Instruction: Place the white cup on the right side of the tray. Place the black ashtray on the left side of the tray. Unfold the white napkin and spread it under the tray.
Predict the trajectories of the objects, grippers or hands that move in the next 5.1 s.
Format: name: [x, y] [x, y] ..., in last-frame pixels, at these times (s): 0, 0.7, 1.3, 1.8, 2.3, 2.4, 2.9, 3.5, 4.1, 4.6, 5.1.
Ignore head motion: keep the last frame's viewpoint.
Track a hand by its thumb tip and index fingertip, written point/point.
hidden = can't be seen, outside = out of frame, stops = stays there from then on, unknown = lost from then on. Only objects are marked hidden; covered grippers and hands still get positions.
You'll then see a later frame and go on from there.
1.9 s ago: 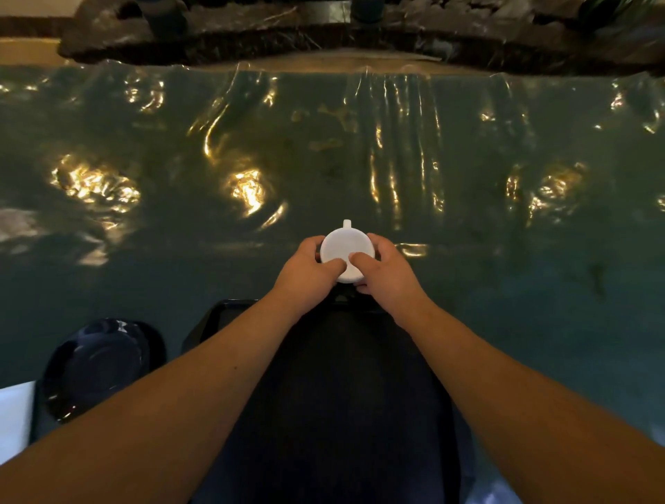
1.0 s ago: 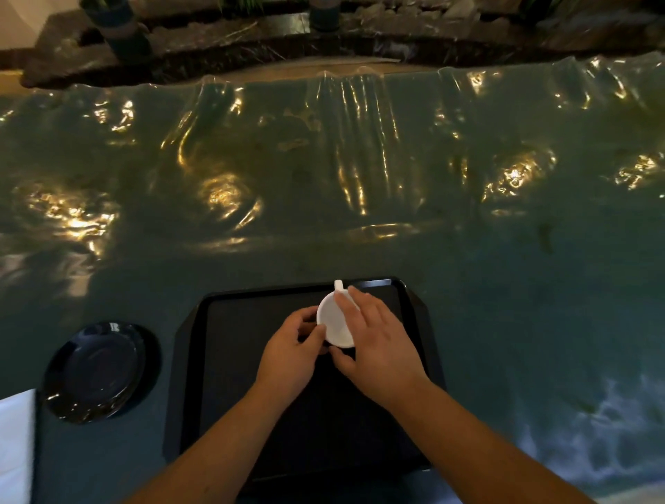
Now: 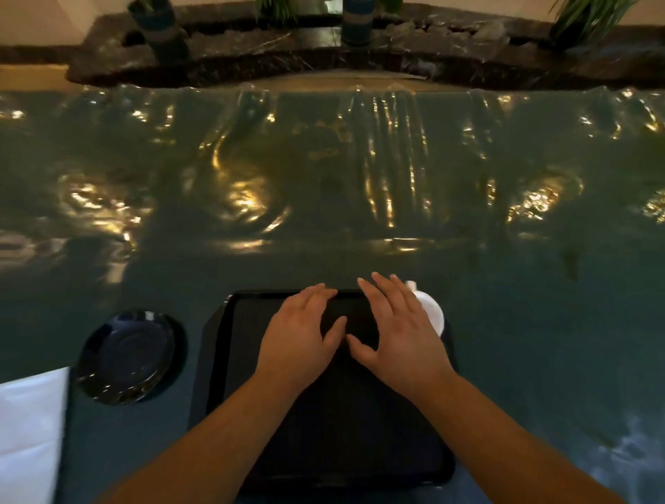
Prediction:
round black ashtray: [127, 356] [126, 356] [213, 342] [308, 351] [315, 333] [317, 332] [312, 329] stops
white napkin: [29, 436] [29, 436] [29, 436] [29, 436] [29, 436] [29, 436] [29, 436] [29, 436] [25, 454] [18, 434] [207, 426]
left hand: [343, 318]/[332, 290] [92, 367]/[72, 355] [180, 356]/[158, 319] [302, 385]/[278, 325] [312, 378]/[287, 317] [314, 378]/[289, 316] [285, 358]/[266, 319] [6, 450]/outside [3, 452]/outside [14, 455]/outside [175, 409]/[160, 408]
right hand: [349, 335]/[364, 279] [128, 361]/[142, 307] [229, 340]/[249, 302] [315, 372]/[338, 317] [321, 377]/[347, 312] [322, 375]/[349, 311] [302, 367]/[321, 318] [36, 430]/[76, 376] [12, 437]/[35, 415] outside/[12, 449] [220, 415]/[215, 404]

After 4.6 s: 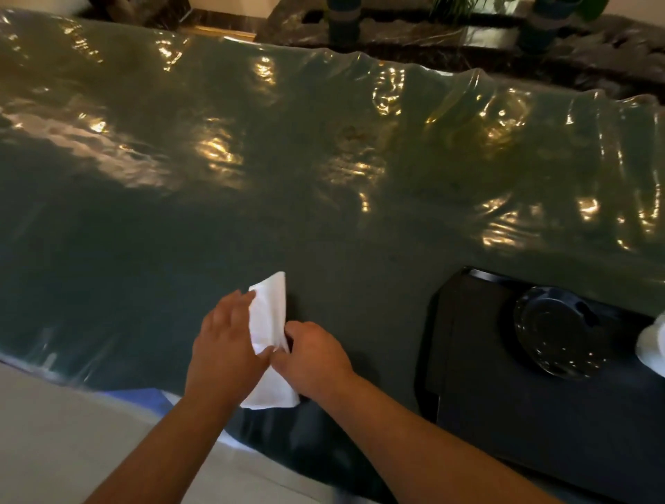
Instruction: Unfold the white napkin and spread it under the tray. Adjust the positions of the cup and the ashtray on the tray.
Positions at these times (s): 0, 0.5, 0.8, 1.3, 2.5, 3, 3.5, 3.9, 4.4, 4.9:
white cup: [654, 345] [654, 345] [654, 345] [654, 345] [654, 345] [654, 345] [614, 333] [619, 330] [601, 322] [587, 320]
white napkin: [269, 338] [451, 380] [527, 404] [532, 417] [519, 395] [566, 405] stops
left hand: [271, 354]/[250, 298] [432, 356]/[421, 351] [488, 370]/[478, 366] [497, 391]/[488, 364] [500, 393]/[481, 365] [595, 371]/[592, 339] [617, 351]/[604, 340] [634, 344]/[620, 313] [615, 344]/[601, 334] [582, 357]/[576, 343]
right hand: [268, 348]/[280, 348] [476, 373]/[475, 361] [577, 404]/[588, 405] [582, 423]/[588, 392] [566, 423]/[551, 385] [663, 362]/outside [650, 334]/[644, 327] [649, 328]/[639, 325] [637, 318]/[635, 315] [664, 337]/[659, 321]

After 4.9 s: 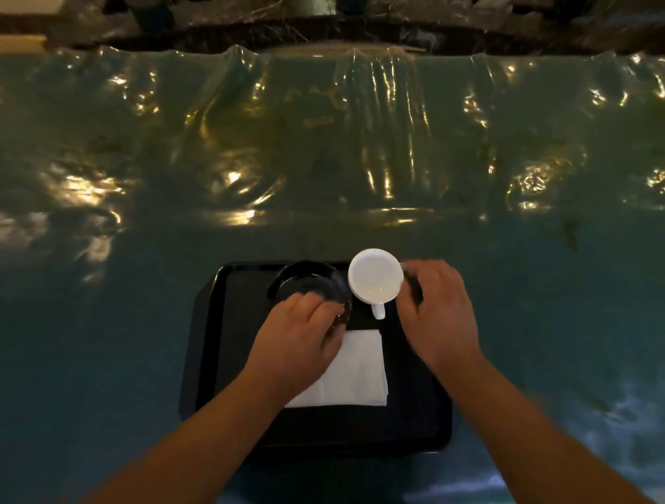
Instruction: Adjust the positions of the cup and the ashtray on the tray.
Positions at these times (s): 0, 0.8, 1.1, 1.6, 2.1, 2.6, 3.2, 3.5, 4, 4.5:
round black ashtray: [310, 288] [310, 288] [310, 288] [304, 304] stops
white napkin: [348, 372] [319, 372] [317, 365] [320, 367] [320, 367] [315, 369] [317, 370] [316, 368] [315, 369] [319, 375]
left hand: [339, 326]/[337, 312] [279, 383]/[276, 348] [279, 374]/[275, 339] [270, 301]/[259, 289] [266, 301]/[249, 285] [276, 391]/[269, 360] [276, 386]/[272, 357] [278, 384]/[274, 354] [277, 382]/[274, 354] [276, 358]/[267, 338]
right hand: [406, 284]/[404, 268] [351, 395]/[360, 348] [348, 384]/[356, 338] [393, 274]/[395, 267] [396, 277]/[400, 267] [354, 383]/[357, 341] [357, 387]/[362, 343] [358, 384]/[363, 340] [358, 384]/[363, 341] [358, 360]/[367, 330]

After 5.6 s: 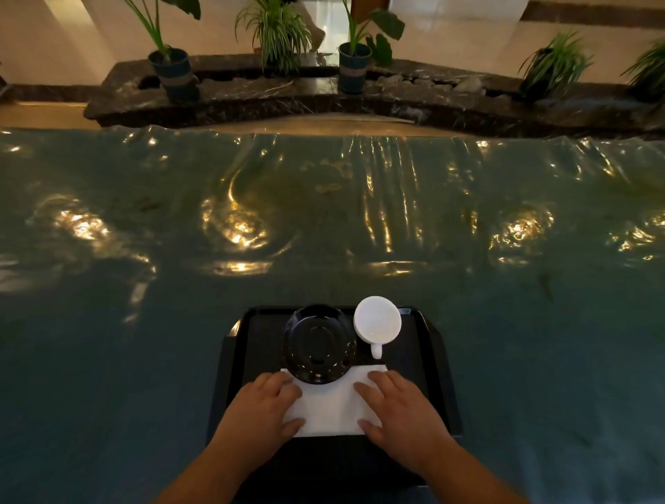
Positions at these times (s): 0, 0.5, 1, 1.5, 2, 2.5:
left hand: [299, 433]/[293, 407] [304, 406]/[291, 372] [301, 384]/[287, 357] [307, 438]/[301, 413] [291, 423]/[284, 407] [293, 406]/[278, 397]
right hand: [362, 425]/[360, 392] [384, 357]/[399, 326] [368, 342]/[388, 304] [375, 436]/[374, 398] [363, 413]/[362, 384] [365, 403]/[371, 377]

